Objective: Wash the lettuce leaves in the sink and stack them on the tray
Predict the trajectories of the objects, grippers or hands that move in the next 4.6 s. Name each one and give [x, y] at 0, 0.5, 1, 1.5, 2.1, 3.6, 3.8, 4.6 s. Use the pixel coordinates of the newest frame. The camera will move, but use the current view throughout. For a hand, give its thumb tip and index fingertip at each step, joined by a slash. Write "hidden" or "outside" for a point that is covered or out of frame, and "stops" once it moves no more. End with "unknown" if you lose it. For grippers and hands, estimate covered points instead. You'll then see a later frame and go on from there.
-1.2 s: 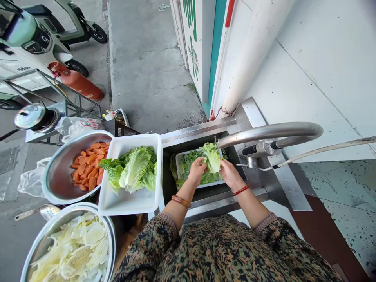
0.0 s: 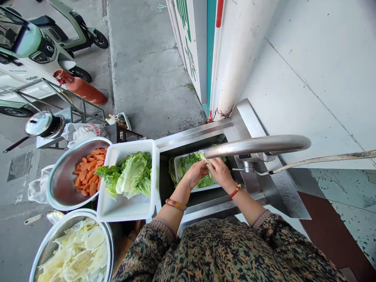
light green lettuce leaf: [203, 157] [204, 164] [203, 167] [188, 162] [203, 151] hidden hidden hidden
bunch of ruffled lettuce leaves: hidden hidden hidden hidden hidden [205, 164] [204, 163] [184, 170]
left hand: [206, 161]/[209, 165] [211, 168]/[208, 170] unknown
right hand: [208, 165]/[204, 160] [207, 163]/[207, 164] [203, 163]/[206, 169] [221, 143]/[216, 145] [215, 161]/[214, 154] [215, 159]/[207, 158] [208, 163]/[207, 157] unknown

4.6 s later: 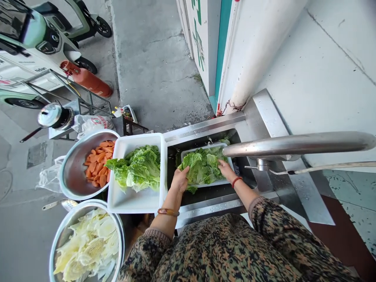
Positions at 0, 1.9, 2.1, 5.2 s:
bunch of ruffled lettuce leaves: [193, 164] [206, 160] [195, 162] [147, 164]
left hand: [193, 165]/[189, 165] [203, 166]/[202, 164] [193, 163]/[190, 161] [154, 187]/[149, 172]

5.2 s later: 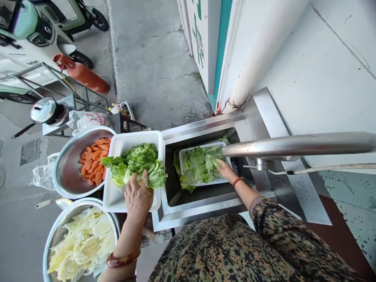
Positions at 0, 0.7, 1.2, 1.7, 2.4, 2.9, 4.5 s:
bunch of green lettuce leaves: hidden hidden [209, 156] [209, 160] [197, 180] [186, 175] [190, 172]
left hand: [150, 187]/[146, 172] [155, 186]/[149, 169] [157, 199]/[149, 179] [177, 184]/[179, 173] [198, 171]/[197, 170] [191, 172]/[190, 171] [195, 173]/[192, 172]

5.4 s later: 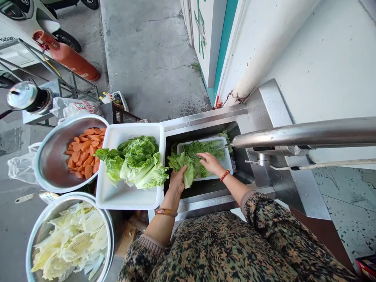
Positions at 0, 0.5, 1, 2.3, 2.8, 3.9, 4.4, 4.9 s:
bunch of green lettuce leaves: [182, 166] [180, 169] [184, 169] [201, 176] [158, 171] [137, 158] stops
handful of small lettuce leaves: hidden hidden hidden hidden hidden hidden [205, 155] [187, 172]
left hand: [188, 165]/[183, 162] [182, 169]/[178, 167] [188, 168]/[183, 166] [210, 180]/[208, 174] [164, 176]/[156, 168] [150, 171]/[135, 156] [129, 168]/[110, 157] [196, 176]/[197, 174]
right hand: [199, 162]/[195, 157] [210, 159]/[209, 158] unknown

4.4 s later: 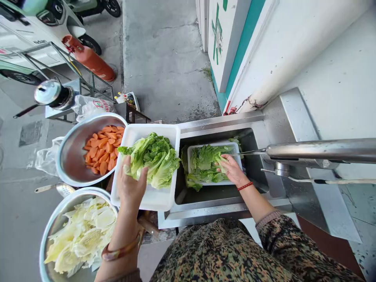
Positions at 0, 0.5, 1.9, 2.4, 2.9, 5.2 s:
handful of small lettuce leaves: [219, 159] [200, 176] [209, 164] [195, 176] [198, 174] [206, 164]
left hand: [147, 167]/[131, 155] [209, 179]/[210, 178] [217, 166]/[215, 165] [200, 171]/[197, 170] [204, 169]/[202, 170] [211, 171]/[210, 168]
right hand: [222, 161]/[222, 156] [230, 160]/[227, 156] [212, 171]/[209, 160] [222, 176]/[220, 177] [224, 162]/[222, 161] [225, 163]/[222, 161]

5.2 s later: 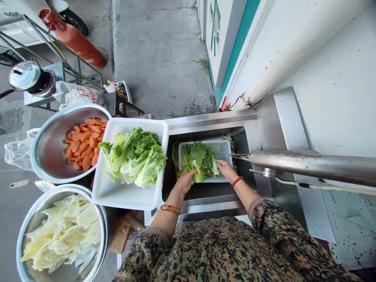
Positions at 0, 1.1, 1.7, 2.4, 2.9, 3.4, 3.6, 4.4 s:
handful of small lettuce leaves: [195, 163] [139, 152] [132, 156] stops
small lettuce pieces: hidden [221, 161] [219, 161] [185, 166] [196, 167] [187, 174] stops
left hand: [200, 170]/[199, 167] [148, 169]/[135, 152] [197, 178]/[198, 165] [190, 169]/[190, 168] [201, 165]/[201, 167] [191, 170]/[191, 170] stops
right hand: [215, 162]/[212, 159] [219, 163]/[217, 161] [217, 158]/[215, 157] [209, 155]/[207, 153] [209, 175]/[204, 172] [236, 162]/[232, 158] [238, 168]/[233, 163] [236, 168]/[241, 153]

